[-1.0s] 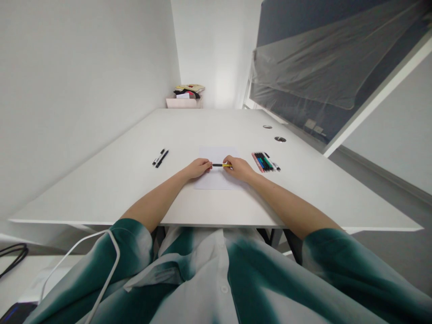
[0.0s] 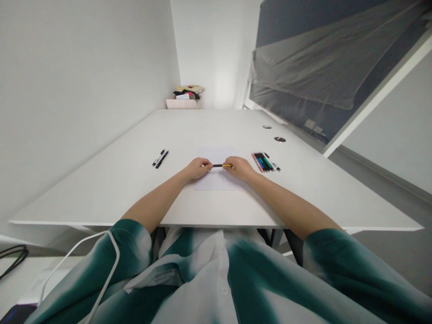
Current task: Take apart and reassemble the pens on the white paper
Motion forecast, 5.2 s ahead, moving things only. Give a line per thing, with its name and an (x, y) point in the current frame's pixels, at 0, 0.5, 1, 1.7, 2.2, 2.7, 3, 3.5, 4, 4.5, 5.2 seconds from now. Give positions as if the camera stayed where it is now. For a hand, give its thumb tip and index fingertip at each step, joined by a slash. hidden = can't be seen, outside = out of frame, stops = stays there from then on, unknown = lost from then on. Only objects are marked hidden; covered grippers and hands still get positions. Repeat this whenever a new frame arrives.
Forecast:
yellow and black pen: (223, 166) (224, 166) (223, 166) (223, 167) (223, 166) (221, 165) (225, 158) (225, 155) (228, 158) (235, 162) (231, 164)
right hand: (225, 167)/(223, 168) (225, 168)/(223, 168) (224, 168)/(223, 169) (224, 168)/(223, 169) (224, 169)/(223, 169) (227, 166)/(227, 166) (235, 145)/(230, 153) (239, 146)/(231, 150) (227, 151)/(223, 157) (221, 165)/(225, 166) (221, 168)/(225, 171)

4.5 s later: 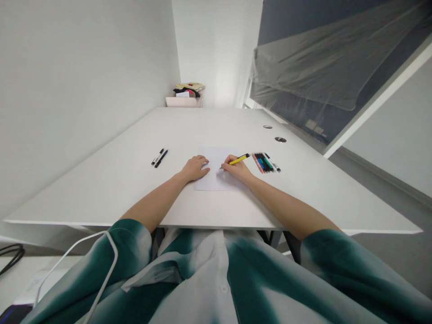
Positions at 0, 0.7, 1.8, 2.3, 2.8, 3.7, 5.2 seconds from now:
yellow and black pen: (235, 162) (231, 164) (231, 161) (225, 157) (224, 159) (223, 168) (256, 163)
left hand: (208, 168)/(208, 163) (208, 169)/(208, 164) (216, 168)/(217, 168) (211, 165)/(212, 165) (209, 164)/(211, 164) (208, 162)/(211, 155) (206, 162)/(208, 154)
right hand: (221, 165)/(225, 166) (221, 168)/(225, 171) (224, 154)/(225, 162) (237, 148)/(225, 156) (235, 148)/(224, 157) (227, 172)/(229, 176) (257, 165)/(259, 168)

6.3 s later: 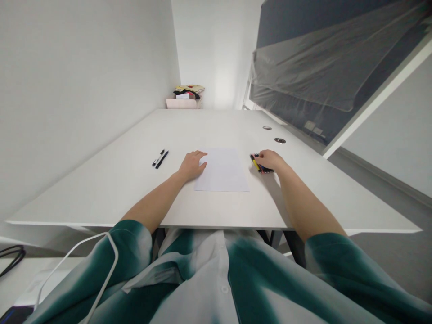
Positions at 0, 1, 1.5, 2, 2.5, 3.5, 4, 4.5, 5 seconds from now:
black pen: (162, 160) (162, 160) (162, 160) (162, 160) (162, 160) (168, 158) (171, 157) (207, 157) (215, 158)
left hand: (205, 163)/(207, 155) (206, 167)/(204, 161) (204, 166)/(202, 160) (203, 166)/(201, 160) (203, 167)/(201, 160) (164, 158)/(163, 156) (175, 159)/(170, 152) (209, 158)/(202, 150) (206, 157)/(203, 156)
right hand: (256, 160)/(258, 163) (228, 167)/(228, 163) (228, 167)/(229, 161) (228, 167)/(229, 162) (228, 167)/(229, 162) (229, 166)/(230, 159) (230, 166)/(230, 159) (222, 167)/(219, 160) (227, 163)/(225, 162)

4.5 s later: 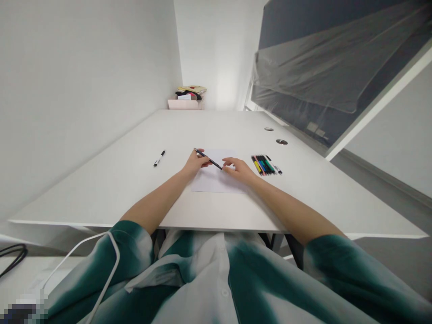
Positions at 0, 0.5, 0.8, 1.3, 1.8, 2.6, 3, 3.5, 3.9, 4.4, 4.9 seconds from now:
black pen: (209, 159) (216, 160) stops
left hand: (210, 159)/(204, 151) (207, 158)/(205, 158) (206, 163)/(206, 162) stops
right hand: (223, 169)/(220, 161) (228, 165)/(226, 163) (231, 162)/(230, 161) stops

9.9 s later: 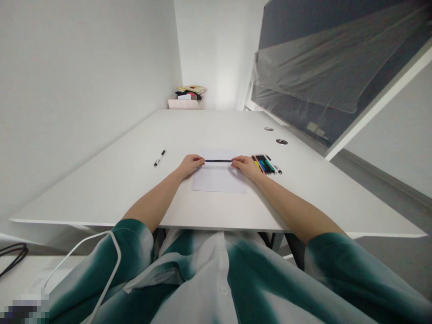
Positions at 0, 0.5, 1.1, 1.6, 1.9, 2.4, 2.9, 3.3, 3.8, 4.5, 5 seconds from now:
left hand: (207, 161)/(205, 162) (206, 163)/(204, 162) (208, 163)/(209, 163) (211, 160)/(210, 165) (211, 160)/(208, 167) (212, 159)/(208, 167) (213, 159)/(208, 168) (213, 159)/(208, 167) (213, 159)/(208, 168) (213, 158)/(208, 168) (212, 165)/(214, 163)
right hand: (230, 162)/(231, 162) (230, 163)/(231, 162) (229, 167)/(227, 163) (224, 166)/(224, 170) (224, 166)/(225, 171) (224, 166)/(225, 174) (225, 166)/(225, 174) (225, 166)/(225, 174) (224, 166)/(226, 173) (224, 166)/(226, 171) (226, 165)/(228, 169)

